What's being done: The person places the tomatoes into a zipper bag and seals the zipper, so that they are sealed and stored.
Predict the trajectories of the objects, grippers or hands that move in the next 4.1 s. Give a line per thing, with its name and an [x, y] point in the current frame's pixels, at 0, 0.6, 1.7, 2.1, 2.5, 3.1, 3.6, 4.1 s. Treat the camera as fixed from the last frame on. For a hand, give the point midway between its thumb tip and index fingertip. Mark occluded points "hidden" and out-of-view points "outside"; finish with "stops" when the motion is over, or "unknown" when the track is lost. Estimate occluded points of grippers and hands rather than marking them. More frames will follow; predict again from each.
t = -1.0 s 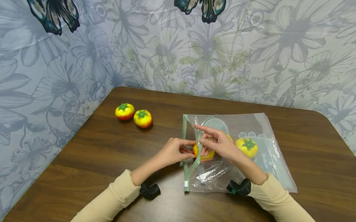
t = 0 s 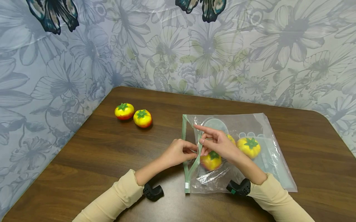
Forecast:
yellow-red tomato: [143, 119] [143, 119] [144, 118] [145, 119] [154, 124] [178, 143] [187, 152] [188, 153]
left hand: [199, 155] [163, 126] [142, 116] [144, 118] [154, 123] [177, 142] [187, 152] [189, 153]

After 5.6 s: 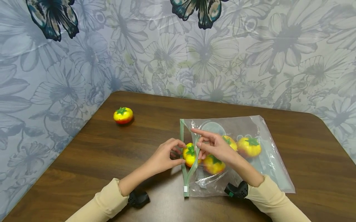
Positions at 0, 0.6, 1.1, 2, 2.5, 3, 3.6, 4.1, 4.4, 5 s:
yellow-red tomato: [123, 116] [123, 116] [123, 116] [123, 116] [123, 116] [123, 116] [125, 116] [126, 117] [134, 117] [153, 128]
yellow-red tomato: [192, 155] [201, 155] [207, 156] [209, 160] stops
yellow-red tomato: [215, 163] [222, 167] [226, 170] [230, 170] stops
left hand: [185, 156] [194, 156] [196, 157] [184, 147] [146, 119] [123, 108] [121, 113] [123, 114] [132, 116] [151, 128]

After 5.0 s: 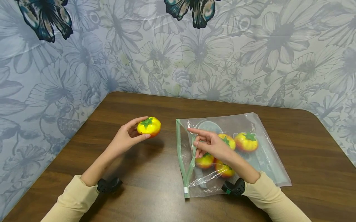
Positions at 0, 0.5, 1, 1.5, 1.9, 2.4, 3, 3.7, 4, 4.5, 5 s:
yellow-red tomato: [149, 127] [176, 142] [184, 147] [184, 150] [184, 151] [187, 150] [192, 148] [199, 147] stops
yellow-red tomato: [204, 158] [204, 158] [204, 158] [204, 158] [204, 158] [210, 155] [215, 153] [222, 149] stops
yellow-red tomato: [225, 167] [225, 167] [225, 167] [225, 167] [225, 167] [225, 167] [234, 167] [240, 166] stops
yellow-red tomato: [226, 143] [226, 143] [226, 143] [226, 143] [226, 143] [228, 141] [229, 136] [231, 133] stops
yellow-red tomato: [246, 142] [246, 142] [246, 142] [246, 142] [246, 142] [249, 140] [251, 138] stops
left hand: [148, 127] [174, 142] [184, 149] [185, 151] [174, 151] [180, 149] [187, 147] [191, 146] [182, 138] [181, 122] [184, 125]

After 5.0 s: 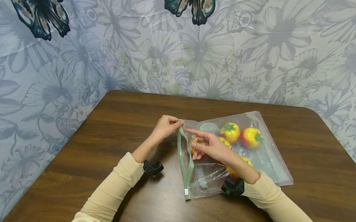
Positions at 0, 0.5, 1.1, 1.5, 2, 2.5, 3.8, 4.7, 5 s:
clear zipper bag with green seal: [231, 154] [230, 156] [227, 157] [224, 151] [225, 148] [215, 172] [193, 163] [194, 165] [192, 166]
yellow-red tomato: [199, 146] [199, 146] [197, 153] [195, 145] [196, 142] [188, 144] [184, 139] stops
yellow-red tomato: [221, 149] [221, 149] [218, 153] [216, 148] [216, 147] [204, 161] [188, 165] [188, 167] [186, 168]
yellow-red tomato: [239, 167] [239, 167] [238, 168] [235, 164] [234, 163] [203, 187] [168, 186] [167, 188] [165, 190]
yellow-red tomato: [230, 133] [230, 133] [225, 132] [222, 132] [225, 132] [229, 158] [214, 170] [214, 171] [212, 173]
yellow-red tomato: [251, 138] [251, 138] [246, 136] [246, 135] [249, 137] [245, 181] [202, 194] [202, 195] [200, 197]
left hand: [183, 125] [183, 125] [176, 119] [171, 173] [181, 190] [149, 167] [146, 107] stops
right hand: [188, 138] [189, 118] [181, 132] [183, 123] [188, 118] [201, 118] [229, 107] [147, 104] [150, 107]

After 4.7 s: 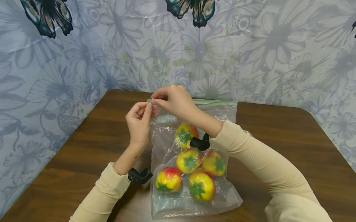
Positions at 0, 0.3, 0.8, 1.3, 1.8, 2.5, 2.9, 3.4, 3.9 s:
clear zipper bag with green seal: [194, 159] [193, 161] [192, 161] [192, 158] [189, 156] [185, 154] [184, 151] [178, 151] [178, 151]
yellow-red tomato: [186, 136] [186, 136] [185, 137] [188, 135] [186, 134] [183, 133] [180, 130] [171, 129] [171, 129]
yellow-red tomato: [189, 162] [187, 163] [186, 163] [187, 160] [185, 159] [181, 157] [181, 154] [177, 146] [177, 146]
yellow-red tomato: [169, 181] [167, 182] [166, 183] [167, 179] [165, 177] [162, 174] [162, 171] [161, 164] [161, 164]
yellow-red tomato: [214, 164] [212, 166] [212, 166] [212, 162] [209, 162] [206, 161] [204, 156] [199, 145] [199, 145]
yellow-red tomato: [202, 187] [200, 188] [200, 188] [200, 184] [197, 183] [193, 182] [194, 176] [192, 162] [192, 162]
left hand: [151, 103] [150, 104] [149, 104] [150, 101] [147, 100] [144, 99] [141, 102] [107, 97] [132, 115]
right hand: [150, 101] [154, 103] [174, 104] [193, 101] [212, 100] [226, 102] [215, 95] [226, 98] [241, 144]

